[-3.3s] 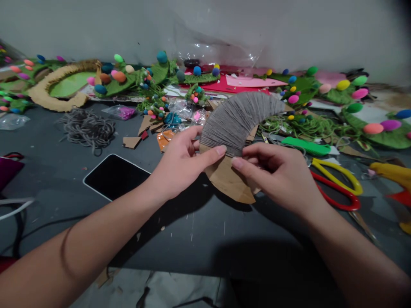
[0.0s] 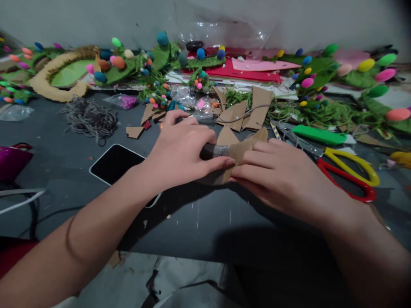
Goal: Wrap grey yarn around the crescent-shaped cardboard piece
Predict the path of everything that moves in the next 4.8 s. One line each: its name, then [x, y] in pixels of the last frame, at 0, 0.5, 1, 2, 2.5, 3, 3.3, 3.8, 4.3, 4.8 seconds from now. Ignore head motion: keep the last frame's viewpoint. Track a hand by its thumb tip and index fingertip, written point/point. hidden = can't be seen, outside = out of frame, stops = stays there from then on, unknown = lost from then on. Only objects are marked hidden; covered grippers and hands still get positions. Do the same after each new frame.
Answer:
crescent cardboard partly wrapped in grey yarn: [218, 164] [223, 170] [224, 175] [229, 189] [236, 207] [241, 164] [219, 141] [217, 151] [215, 159] [220, 173]
grey yarn strand: [230, 177] [237, 169] [235, 166] [243, 176] [254, 194] [244, 171] [240, 159] [226, 155] [229, 168] [232, 166]
left hand: [230, 161]/[206, 155] [234, 175]/[215, 160] [235, 180]/[219, 166] [244, 199]/[222, 180] [246, 218]/[227, 197] [249, 155]/[221, 155] [231, 121]/[206, 140] unknown
right hand: [239, 177]/[237, 179] [250, 170]/[243, 168] [244, 171]/[240, 168] [252, 174]/[251, 171] [258, 189]/[256, 192] [250, 155]/[247, 151] [239, 161]/[235, 166] [236, 164]/[228, 163] [236, 168]/[234, 167] [238, 168]/[239, 165]

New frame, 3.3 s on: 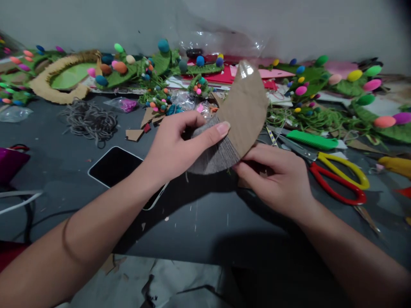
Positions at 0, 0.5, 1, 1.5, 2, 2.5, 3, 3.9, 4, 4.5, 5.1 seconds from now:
crescent cardboard partly wrapped in grey yarn: [218, 145] [216, 155] [214, 163] [218, 176] [220, 179] [223, 180] [222, 178] [222, 171] [223, 172] [228, 179] [230, 191]
grey yarn strand: [238, 163] [225, 159] [228, 171] [230, 169] [232, 168] [232, 167] [232, 165] [233, 161] [234, 161] [244, 162] [250, 172]
right hand: [237, 164]/[234, 170] [234, 168]/[227, 166] [234, 171]/[233, 170] [236, 171]/[237, 168] [236, 172]/[236, 168] [238, 170]/[237, 169] [239, 169]/[238, 168] [240, 162]/[240, 162] [239, 162]/[241, 162] [251, 158]/[254, 160] [253, 167]/[254, 166]

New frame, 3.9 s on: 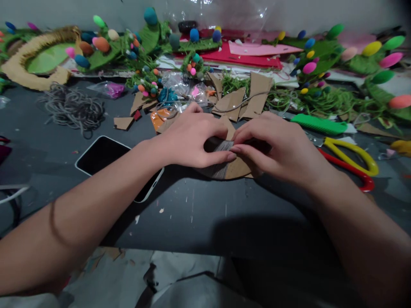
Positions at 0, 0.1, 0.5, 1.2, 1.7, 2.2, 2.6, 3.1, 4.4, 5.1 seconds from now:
crescent cardboard partly wrapped in grey yarn: [220, 160] [220, 161] [225, 168] [228, 180] [225, 127] [218, 130] [214, 132] [222, 155] [229, 178] [236, 185]
grey yarn strand: [231, 148] [232, 149] [243, 149] [249, 159] [240, 149] [232, 140] [233, 148] [233, 157] [242, 159] [250, 166]
left hand: [236, 158]/[219, 149] [235, 159]/[219, 150] [238, 171]/[224, 158] [242, 184]/[223, 165] [234, 115]/[207, 127] unknown
right hand: [238, 149]/[238, 149] [238, 149]/[239, 149] [251, 144]/[254, 146] [253, 154]/[254, 153] [241, 140]/[237, 138] [239, 149]/[236, 151] [245, 153]/[237, 154] [240, 157]/[242, 155] [249, 155]/[250, 157] [252, 164]/[252, 163]

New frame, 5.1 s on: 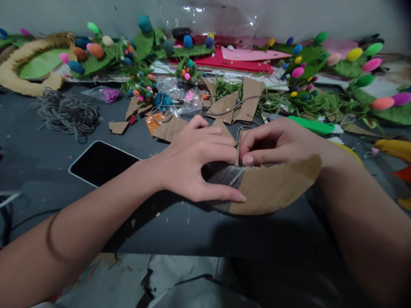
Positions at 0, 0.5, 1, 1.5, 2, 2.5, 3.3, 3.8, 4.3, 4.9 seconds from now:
crescent cardboard partly wrapped in grey yarn: [229, 186] [224, 153] [213, 145] [203, 138] [211, 158] [222, 107] [215, 134] [214, 130] [231, 116] [214, 98]
grey yarn strand: [242, 168] [230, 156] [220, 146] [219, 155] [222, 161] [246, 120] [237, 151] [244, 144] [238, 140] [231, 135]
left hand: [245, 204]/[225, 173] [241, 158]/[209, 144] unknown
right hand: [244, 165]/[244, 164] [240, 155]/[240, 141] [227, 152]/[222, 154] [229, 161]/[223, 162] [231, 161]/[231, 162] [239, 137]/[245, 138] [244, 150]/[250, 151] [249, 145]/[253, 146] unknown

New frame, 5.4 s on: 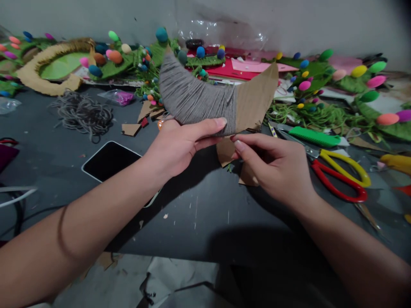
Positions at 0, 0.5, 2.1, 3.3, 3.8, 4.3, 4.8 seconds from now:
crescent cardboard partly wrapped in grey yarn: [217, 107] [215, 117] [237, 117] [210, 102] [211, 106] [212, 108] [216, 121]
grey yarn strand: [233, 138] [233, 151] hidden [231, 144] [231, 146] [230, 147] [236, 147]
left hand: [227, 121]/[223, 119] [224, 144]/[221, 124] [226, 124]/[223, 120] [233, 122]/[221, 113] [225, 124]/[219, 111] [227, 125]/[223, 113] [229, 138]/[224, 125]
right hand: [239, 149]/[230, 143] [240, 158]/[236, 157] unknown

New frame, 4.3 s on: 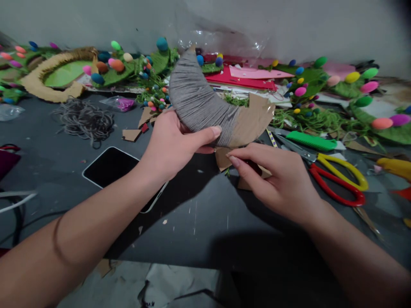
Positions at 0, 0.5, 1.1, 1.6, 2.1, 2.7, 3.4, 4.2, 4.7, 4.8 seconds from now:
crescent cardboard partly wrapped in grey yarn: [211, 115] [214, 127] [218, 137] [221, 142] [226, 121] [214, 114] [213, 126] [220, 139] [222, 141] [228, 148]
grey yarn strand: [228, 152] [234, 153] [253, 144] [266, 141] [249, 143] [228, 145] [236, 156] [254, 144] [267, 143] [270, 155]
left hand: [225, 132]/[221, 120] [227, 144]/[223, 131] [219, 152]/[222, 145] [221, 156]/[220, 146] [226, 132]/[219, 124] [224, 127]/[217, 121] [225, 146]/[219, 132] [225, 155]/[222, 142] [224, 156]/[223, 144] [227, 165]/[228, 146]
right hand: [236, 164]/[229, 164] [241, 163]/[236, 161] [262, 146]/[269, 147] [275, 137]/[291, 145] [252, 146]/[252, 154] [233, 161]/[228, 160] [244, 162]/[246, 162] [262, 145]/[281, 148] [275, 137]/[287, 152] [272, 141]/[279, 153]

